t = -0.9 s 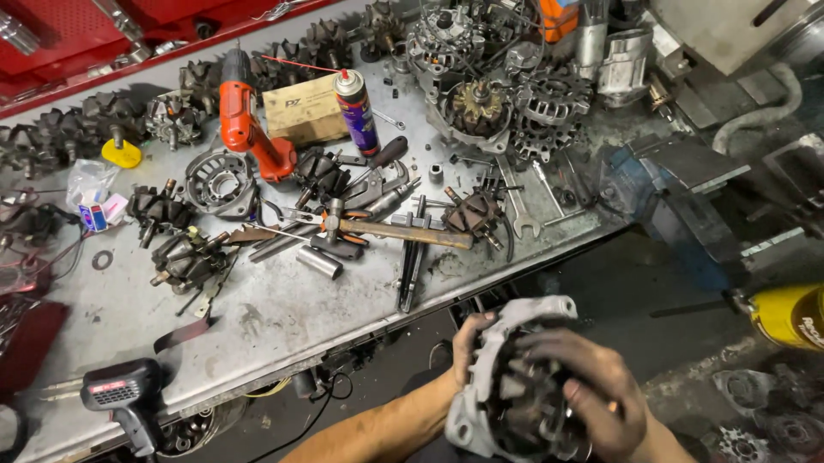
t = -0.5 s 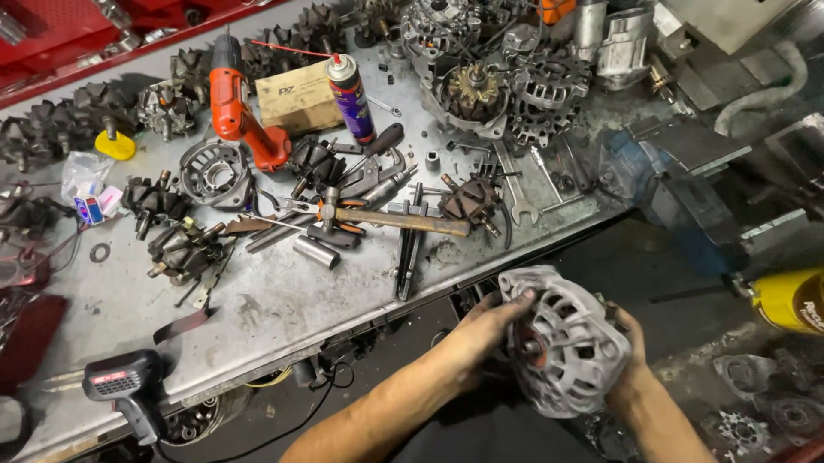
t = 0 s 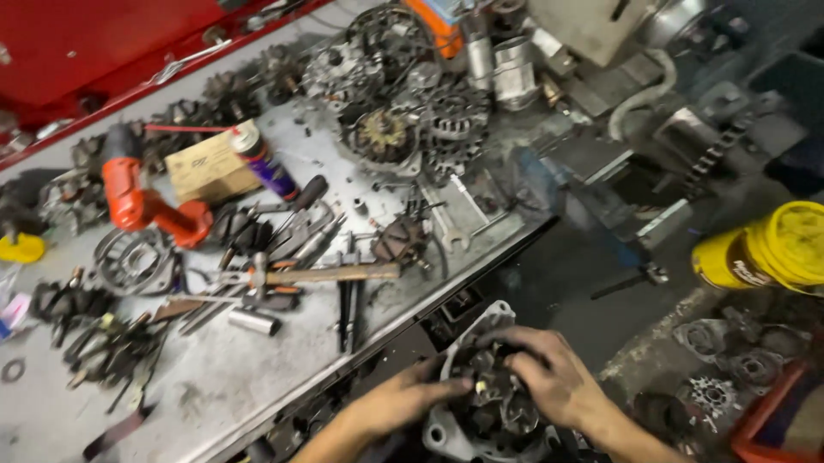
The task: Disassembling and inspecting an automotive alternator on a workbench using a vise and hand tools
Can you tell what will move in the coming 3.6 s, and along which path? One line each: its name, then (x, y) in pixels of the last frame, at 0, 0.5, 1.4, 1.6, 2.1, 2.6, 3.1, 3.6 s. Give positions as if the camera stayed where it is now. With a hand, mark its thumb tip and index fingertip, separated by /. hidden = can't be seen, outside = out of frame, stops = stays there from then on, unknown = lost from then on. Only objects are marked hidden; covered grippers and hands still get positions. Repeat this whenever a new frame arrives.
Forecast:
silver alternator housing with rotor: (487, 392) (625, 241) (668, 174) (666, 168) (666, 172) (676, 173) (679, 168) (676, 175)
left hand: (469, 379)/(474, 362) (579, 233)/(569, 220) (629, 170)/(590, 163) (636, 163)/(609, 149) (634, 169)/(607, 156) (645, 169)/(616, 163) (654, 162)/(624, 152) (651, 162)/(622, 160)
right hand: (509, 355)/(479, 343) (640, 222)/(603, 209) (699, 125)/(681, 134) (690, 135)/(673, 166) (691, 134)/(677, 150) (702, 134)/(679, 158) (703, 136)/(687, 153) (704, 141)/(686, 139)

